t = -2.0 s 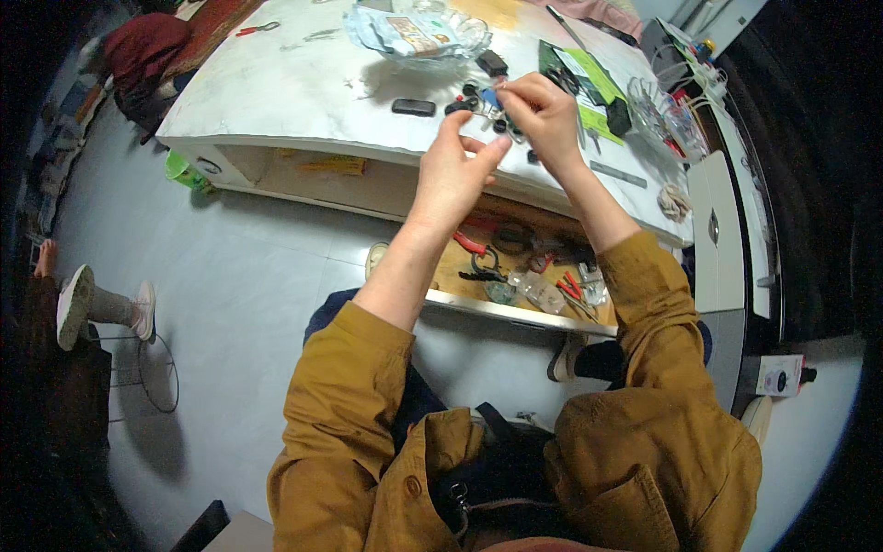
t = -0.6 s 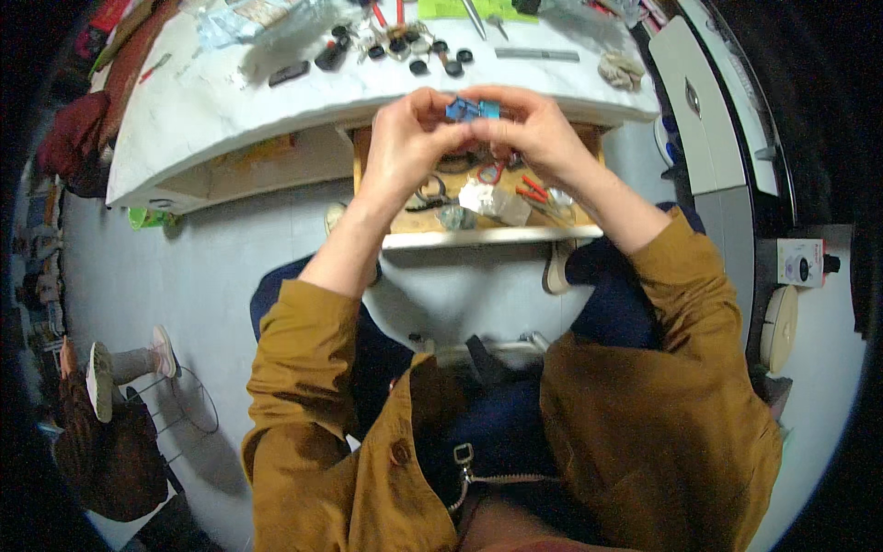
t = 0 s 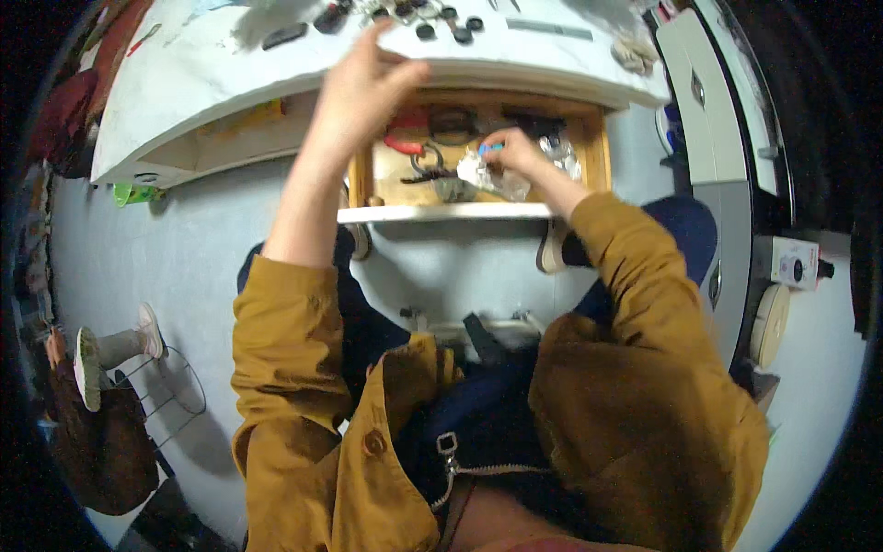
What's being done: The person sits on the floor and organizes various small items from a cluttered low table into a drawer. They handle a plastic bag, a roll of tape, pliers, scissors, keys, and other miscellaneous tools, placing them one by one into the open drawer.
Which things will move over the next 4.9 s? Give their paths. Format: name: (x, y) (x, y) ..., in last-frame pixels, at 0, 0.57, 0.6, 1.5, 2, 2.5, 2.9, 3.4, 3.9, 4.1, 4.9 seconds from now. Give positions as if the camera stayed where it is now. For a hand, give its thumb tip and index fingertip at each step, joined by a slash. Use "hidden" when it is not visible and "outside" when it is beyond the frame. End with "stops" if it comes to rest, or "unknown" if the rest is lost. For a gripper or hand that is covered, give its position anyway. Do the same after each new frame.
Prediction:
small blue plastic item: (490, 148) (458, 168) stops
left hand: (422, 67)/(392, 25) (449, 142)/(431, 129) (448, 140)/(432, 127) (452, 145)/(443, 118) (449, 143)/(438, 117) (438, 136)/(424, 110) (432, 136)/(418, 113) (430, 130)/(418, 105) (436, 125)/(424, 101) (427, 130)/(414, 106) (433, 131)/(420, 108)
right hand: (479, 157)/(482, 149) (453, 52)/(458, 41) (457, 38)/(464, 24) (440, 14)/(446, 11) (432, 9)/(432, 5) (438, 17)/(430, 24) (476, 151)/(481, 151) (404, 38)/(395, 15) (437, 14)/(430, 8) (439, 5)/outside outside/(384, 2)

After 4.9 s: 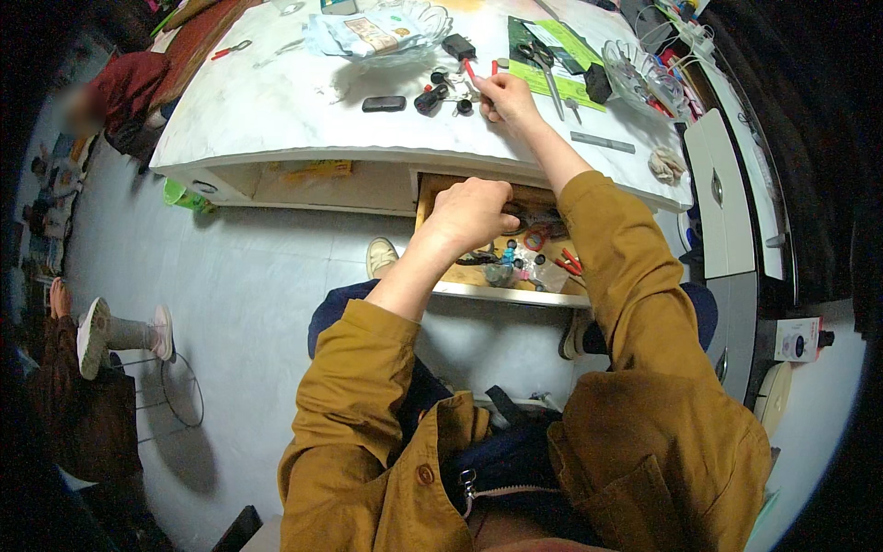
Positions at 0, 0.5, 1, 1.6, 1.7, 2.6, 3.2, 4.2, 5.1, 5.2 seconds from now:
black key fob: (429, 102) (429, 102) (426, 105) (475, 242) (460, 249) hidden hidden hidden hidden hidden
flat black rectangular case: (384, 103) (384, 103) (384, 103) (384, 103) (384, 103) (384, 103) (384, 103) (382, 103) (485, 147) (494, 160)
left hand: (510, 223)/(501, 201) (513, 224)/(504, 204) (502, 222)/(490, 204) (452, 181)/(440, 159) (448, 185)/(435, 165) (467, 178)/(455, 164) (486, 206)/(470, 191) (481, 208)/(465, 197) (464, 194)/(455, 173) (467, 187)/(463, 148)
right hand: (479, 79)/(478, 95) (463, 96)/(473, 93) (440, 108)/(425, 92) (471, 253)/(489, 250) (456, 263)/(468, 255) (493, 89)/(490, 80) (442, 83)/(434, 74) (391, 108)/(393, 98) (480, 158)/(473, 127) (480, 167)/(474, 141)

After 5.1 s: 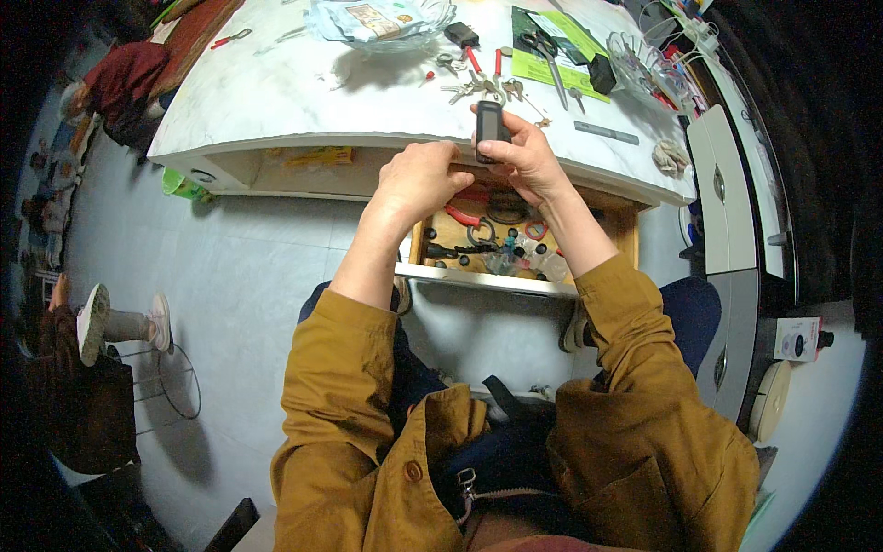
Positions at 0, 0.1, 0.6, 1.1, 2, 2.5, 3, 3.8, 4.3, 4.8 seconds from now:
flat black rectangular case: (488, 131) (497, 144) (497, 192) (476, 260) (476, 260) (476, 260) (476, 260) hidden hidden hidden
large bunch of keys: (491, 87) (491, 87) (491, 87) (491, 87) (517, 86) (518, 88) (549, 130) (473, 255) stops
left hand: (465, 181)/(456, 159) (468, 173)/(464, 134) (485, 215)/(483, 165) (483, 206)/(478, 171) (492, 206)/(485, 177) (495, 207)/(486, 177) (488, 205)/(482, 178) (491, 191)/(488, 155) (487, 199)/(480, 168) (487, 200)/(482, 172)
right hand: (482, 144)/(475, 113) (482, 153)/(476, 127) (496, 156)/(478, 170) (487, 236)/(482, 227) (529, 43)/(522, 47) (515, 85)/(514, 78) (558, 109)/(537, 105) (482, 166)/(481, 160) (500, 94)/(505, 92) (498, 83)/(496, 77)

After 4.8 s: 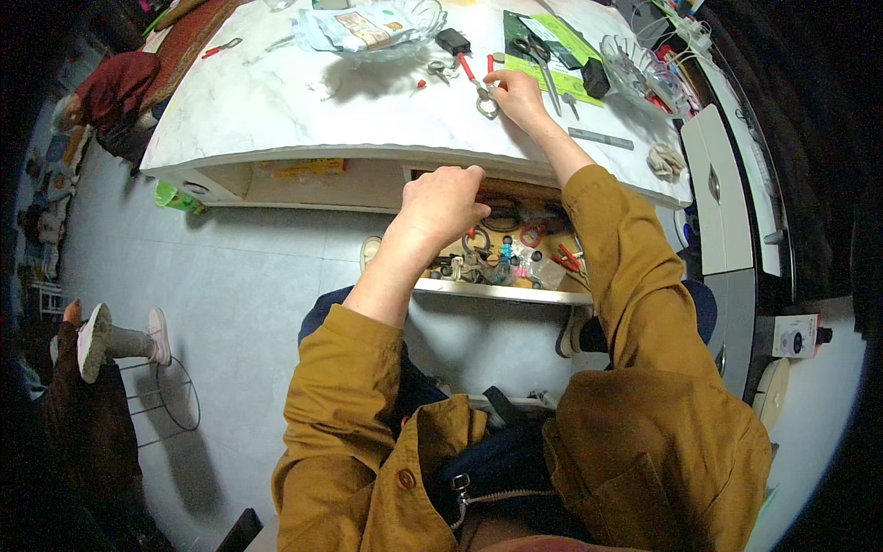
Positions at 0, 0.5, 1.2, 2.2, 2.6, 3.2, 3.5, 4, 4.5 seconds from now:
small metal key ring bunch: (439, 69) (439, 69) (439, 69) (459, 82) (461, 90) (461, 90) (455, 88) (426, 76) (439, 82)
right hand: (491, 89)/(488, 83) (489, 90)/(489, 90) (442, 70)/(454, 66) (465, 85)/(472, 83) (457, 68)/(463, 64) (465, 64)/(466, 64) (463, 94)/(471, 90) (430, 73)/(434, 69) (440, 84)/(443, 84)

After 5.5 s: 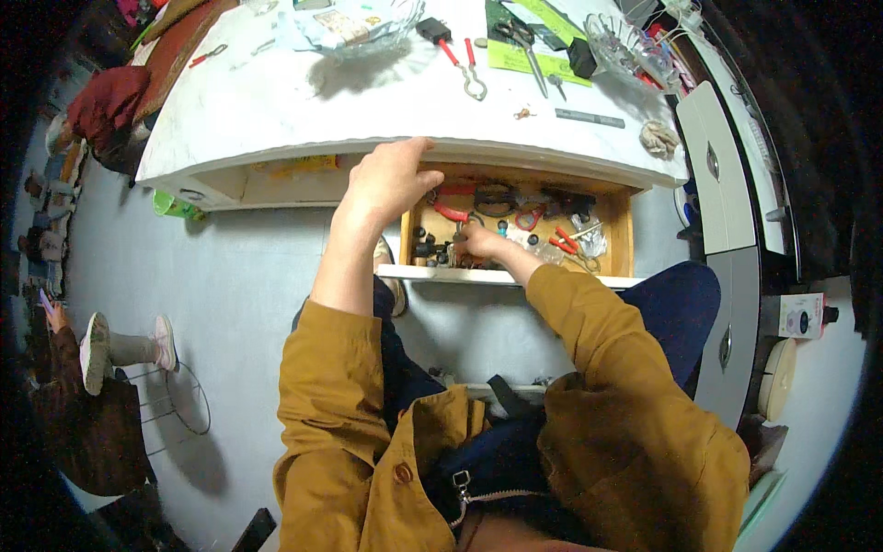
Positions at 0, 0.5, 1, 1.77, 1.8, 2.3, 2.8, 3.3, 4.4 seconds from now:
dark-headed key: (556, 83) (556, 83) (556, 83) (555, 78) (556, 79) (529, 94) (520, 91) hidden hidden
small copper-colored trinket: (524, 113) (524, 113) (524, 113) (524, 113) (524, 113) (524, 113) (534, 116) (543, 166) hidden
small clear plastic bag: (490, 254) (493, 253) (505, 226) (504, 234) stops
left hand: (433, 177)/(423, 150) (434, 170)/(425, 143) (436, 179)/(427, 149) (469, 189)/(461, 161) (469, 190)/(462, 161) (486, 196)/(482, 167) (495, 177)/(488, 151) (535, 162)/(531, 160) (529, 229)/(518, 211)
right hand: (455, 248)/(458, 243) (502, 257)/(495, 242) (515, 227)/(520, 210) (559, 82)/(558, 74) (558, 81)/(557, 73) (537, 92)/(532, 88) (521, 103)/(520, 106) (546, 170)/(533, 178) (596, 130)/(591, 123)

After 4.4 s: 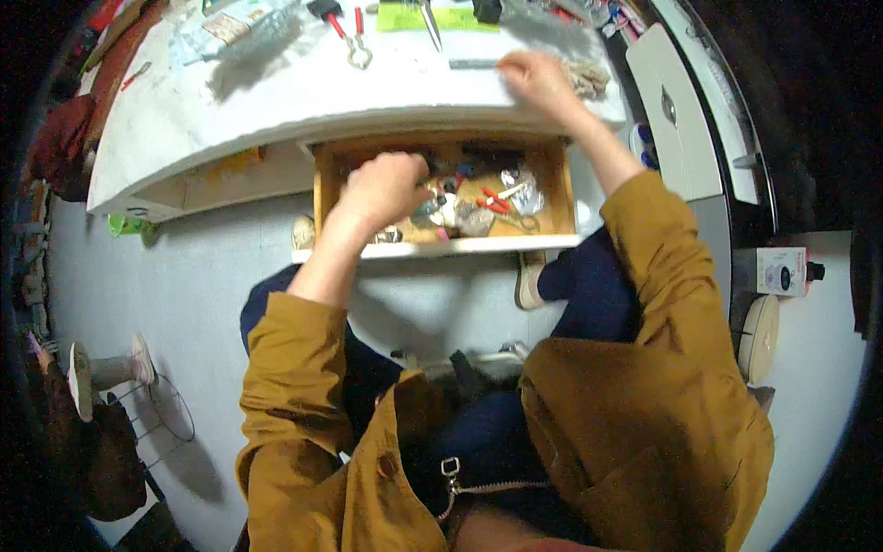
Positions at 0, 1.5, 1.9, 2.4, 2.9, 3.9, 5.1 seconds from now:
black power adapter: (324, 7) (324, 7) (323, 6) outside (397, 61) (431, 94) (266, 81)
left hand: (428, 196)/(418, 178) (381, 154)/(367, 141) (372, 144)/(355, 135) (341, 89)/(321, 66) (388, 65)/(391, 96) (416, 96)/(418, 126) (252, 66)/(283, 60)
right hand: (504, 78)/(500, 71) (365, 31)/(364, 28) (329, 28)/(325, 13) outside (420, 71)/(407, 80) (441, 84)/(430, 105) (379, 9)/(375, 9)

